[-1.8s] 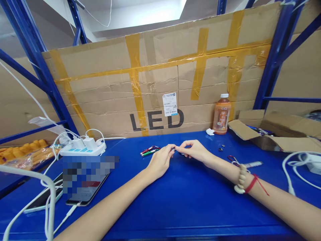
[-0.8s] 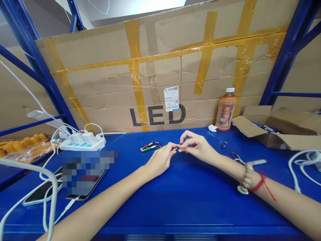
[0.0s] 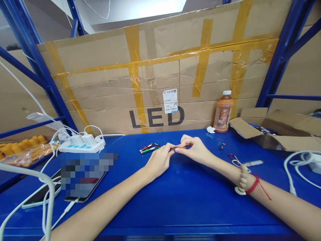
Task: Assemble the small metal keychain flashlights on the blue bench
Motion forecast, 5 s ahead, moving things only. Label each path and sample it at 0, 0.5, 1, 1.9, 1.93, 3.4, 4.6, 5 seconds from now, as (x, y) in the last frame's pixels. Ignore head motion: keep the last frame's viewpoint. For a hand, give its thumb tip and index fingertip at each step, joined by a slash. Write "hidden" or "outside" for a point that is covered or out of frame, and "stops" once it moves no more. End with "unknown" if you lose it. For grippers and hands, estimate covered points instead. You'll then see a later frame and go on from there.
left hand: (173, 151)/(176, 151) (174, 151)/(177, 149) (174, 151)/(177, 148) (174, 151)/(176, 150) (174, 151)/(176, 150) (173, 152)/(171, 156) (171, 147)/(175, 146) (171, 148)/(175, 148)
right hand: (174, 149)/(176, 151) (175, 147)/(180, 149) (175, 149)/(176, 148) (175, 149)/(176, 149) (175, 149)/(176, 149) (174, 151)/(177, 152) (174, 146)/(175, 142) (174, 147)/(173, 145)

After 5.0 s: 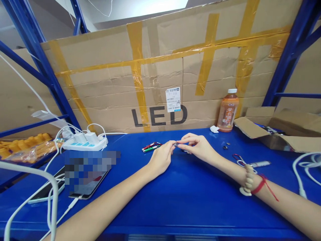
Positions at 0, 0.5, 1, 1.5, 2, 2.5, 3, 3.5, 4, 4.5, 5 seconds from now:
small dark metal flashlight body: (175, 144) (176, 145) (177, 149) (177, 152) (177, 148) (176, 147) (174, 143) (177, 147) (178, 154) (173, 153) (170, 149)
left hand: (173, 147)/(178, 147) (175, 148)/(180, 145) (177, 151)/(180, 154) (177, 152)/(180, 154) (177, 151)/(179, 151) (176, 149)/(179, 146) (173, 146)/(177, 145) (177, 149)/(181, 150) (179, 155)/(182, 155) (178, 154)/(181, 155) (175, 149)/(177, 149)
right hand: (177, 146)/(176, 144) (178, 147)/(180, 149) (178, 153)/(181, 153) (178, 152)/(181, 154) (176, 147)/(181, 152) (176, 144)/(181, 151) (177, 145)/(175, 143) (180, 150)/(179, 149) (180, 155)/(183, 157) (177, 156)/(183, 157) (172, 152)/(173, 151)

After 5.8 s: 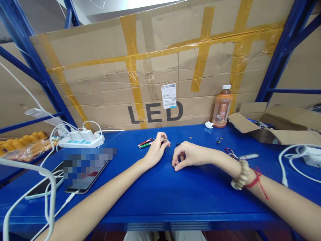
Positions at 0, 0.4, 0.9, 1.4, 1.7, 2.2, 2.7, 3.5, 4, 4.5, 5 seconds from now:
small dark metal flashlight body: (164, 141) (166, 143) (166, 145) (167, 144) (167, 144) (167, 144) (165, 141) (166, 139) (168, 140) (170, 140) (171, 141)
silver button battery: (174, 167) (173, 153) (173, 153) (173, 153) (173, 153) (173, 153) (171, 154) (174, 142) (173, 137) (172, 135) hidden
left hand: (169, 141)/(167, 139) (172, 145)/(169, 142) (173, 146)/(173, 144) (175, 147)/(174, 144) (175, 147)/(174, 144) (174, 146)/(172, 144) (170, 141)/(172, 143) (168, 139)/(169, 145) (170, 141)/(171, 145) (171, 141)/(174, 145) (172, 143)/(175, 143)
right hand: (175, 172)/(173, 168) (174, 146)/(171, 144) (171, 145)/(167, 144) (170, 144)/(168, 141) (170, 142)/(169, 142) (173, 137)/(172, 139) (170, 155)/(169, 154) (171, 143)/(176, 141) (172, 140)/(173, 138) (174, 136)/(170, 135) (174, 140)/(170, 135)

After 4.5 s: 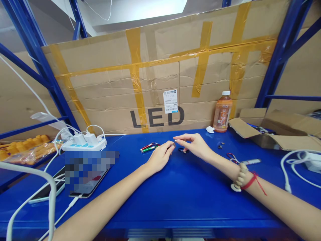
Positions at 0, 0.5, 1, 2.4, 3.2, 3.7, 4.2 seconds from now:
small dark metal flashlight body: (172, 145) (173, 146) hidden (174, 150) (172, 145) (174, 147) (174, 151)
left hand: (174, 146)/(176, 149) (174, 147)/(178, 148) (177, 153)/(182, 153) (174, 150)/(173, 153) (173, 147)/(177, 145) (174, 148)/(180, 146) (176, 152)/(178, 153)
right hand: (176, 141)/(172, 139) (176, 144)/(172, 139) (174, 152)/(174, 145) (176, 149)/(179, 152) (172, 145)/(177, 147) (178, 148)/(179, 149) (179, 150)/(181, 155)

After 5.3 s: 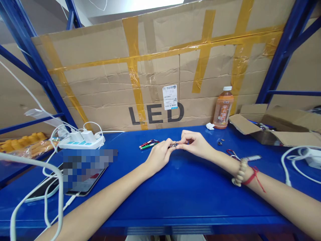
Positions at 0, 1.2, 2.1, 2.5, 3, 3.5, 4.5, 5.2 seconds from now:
small dark metal flashlight body: (173, 145) (166, 140) (165, 141) (166, 141) (165, 140) (170, 142) (166, 143) (164, 146)
flashlight end cap with dark carabiner: hidden (181, 146) (179, 146) (177, 149) (176, 142) (173, 138) (171, 143) (170, 147)
left hand: (174, 147)/(175, 148) (171, 142)/(169, 142) (170, 142)/(166, 145) (171, 142)/(167, 147) (172, 142)/(168, 145) (174, 144)/(175, 149) (167, 145)/(170, 143) (161, 146)/(166, 145)
right hand: (175, 146)/(182, 148) (185, 150)/(185, 149) (175, 148)/(169, 142) (175, 150)/(173, 149) (175, 143)/(175, 146) (175, 140)/(171, 139) (176, 144)/(168, 138) (178, 149)/(174, 148)

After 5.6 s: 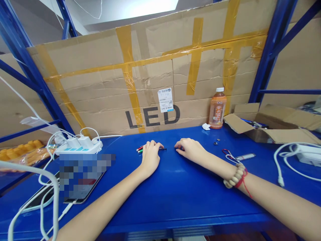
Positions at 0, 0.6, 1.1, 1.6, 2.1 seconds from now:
right hand: (178, 149)/(176, 149) (179, 149)/(176, 150) (183, 148)/(175, 148) stops

